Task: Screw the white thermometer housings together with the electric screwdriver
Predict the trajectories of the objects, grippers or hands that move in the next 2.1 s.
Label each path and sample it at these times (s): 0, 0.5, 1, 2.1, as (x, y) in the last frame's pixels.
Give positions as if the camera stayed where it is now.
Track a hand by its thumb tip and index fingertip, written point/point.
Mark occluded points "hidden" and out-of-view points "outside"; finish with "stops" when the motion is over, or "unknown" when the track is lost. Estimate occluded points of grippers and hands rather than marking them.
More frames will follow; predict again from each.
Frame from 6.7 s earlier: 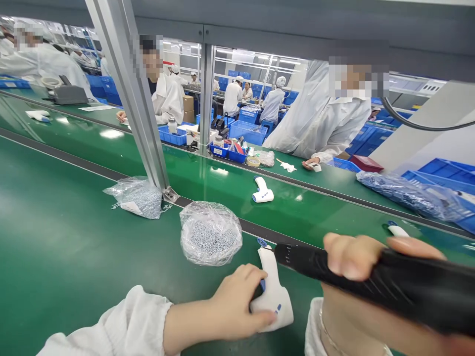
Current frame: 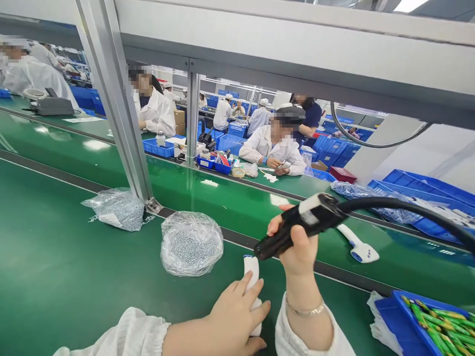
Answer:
black electric screwdriver: (301, 222) (274, 221) (266, 220) (263, 226)
white and blue thermometer housing: (253, 292) (256, 293) (258, 289) (263, 288)
left hand: (268, 354)/(270, 304) (273, 348)/(275, 305) (275, 349)/(277, 304) (279, 352)/(286, 309)
right hand: (299, 228)/(286, 210) (272, 219)/(266, 210) (263, 223)/(261, 215) (290, 234)/(264, 217)

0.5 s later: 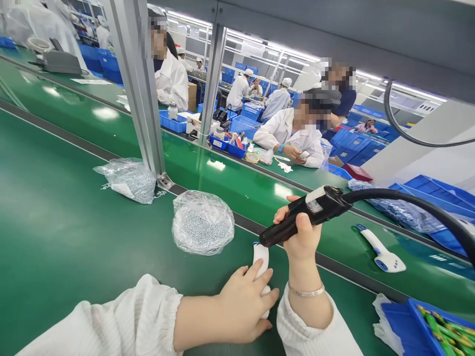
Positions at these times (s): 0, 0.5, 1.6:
black electric screwdriver: (304, 215) (294, 212) (293, 218)
left hand: (274, 327)/(279, 290) (276, 328)/(281, 290) (279, 332)/(289, 296)
right hand: (299, 212)/(290, 201) (287, 213)/(282, 205) (322, 231)/(288, 208)

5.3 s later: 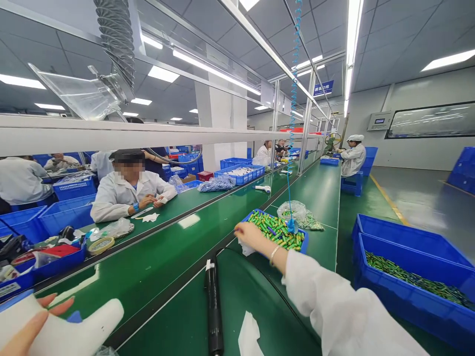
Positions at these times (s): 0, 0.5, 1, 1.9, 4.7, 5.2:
right hand: (231, 234)/(234, 234) (260, 221)/(263, 219) (250, 216)/(254, 213) (188, 284)/(181, 287) (191, 238)/(168, 227) (232, 212)/(217, 211)

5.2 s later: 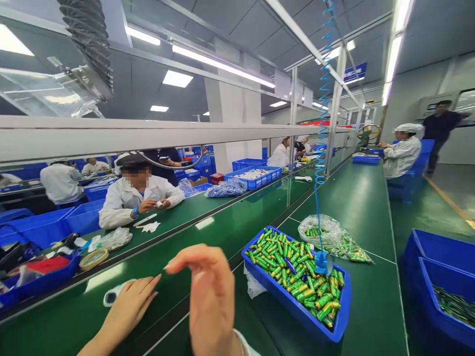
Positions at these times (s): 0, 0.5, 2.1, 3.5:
white and blue thermometer housing: (117, 295) (109, 315) stops
left hand: (159, 289)/(166, 287) (208, 324)/(211, 311) unknown
right hand: (205, 270)/(182, 260) (307, 265)/(299, 262) (210, 314)/(190, 315) unknown

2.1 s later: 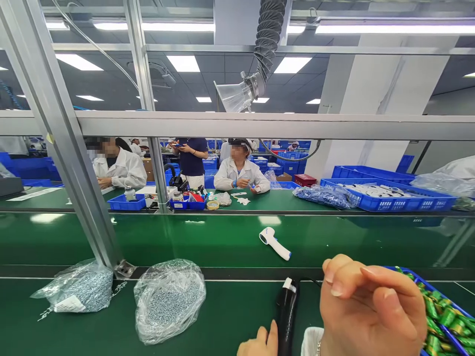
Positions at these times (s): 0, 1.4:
right hand: (396, 288)/(373, 275) (392, 352)/(330, 254)

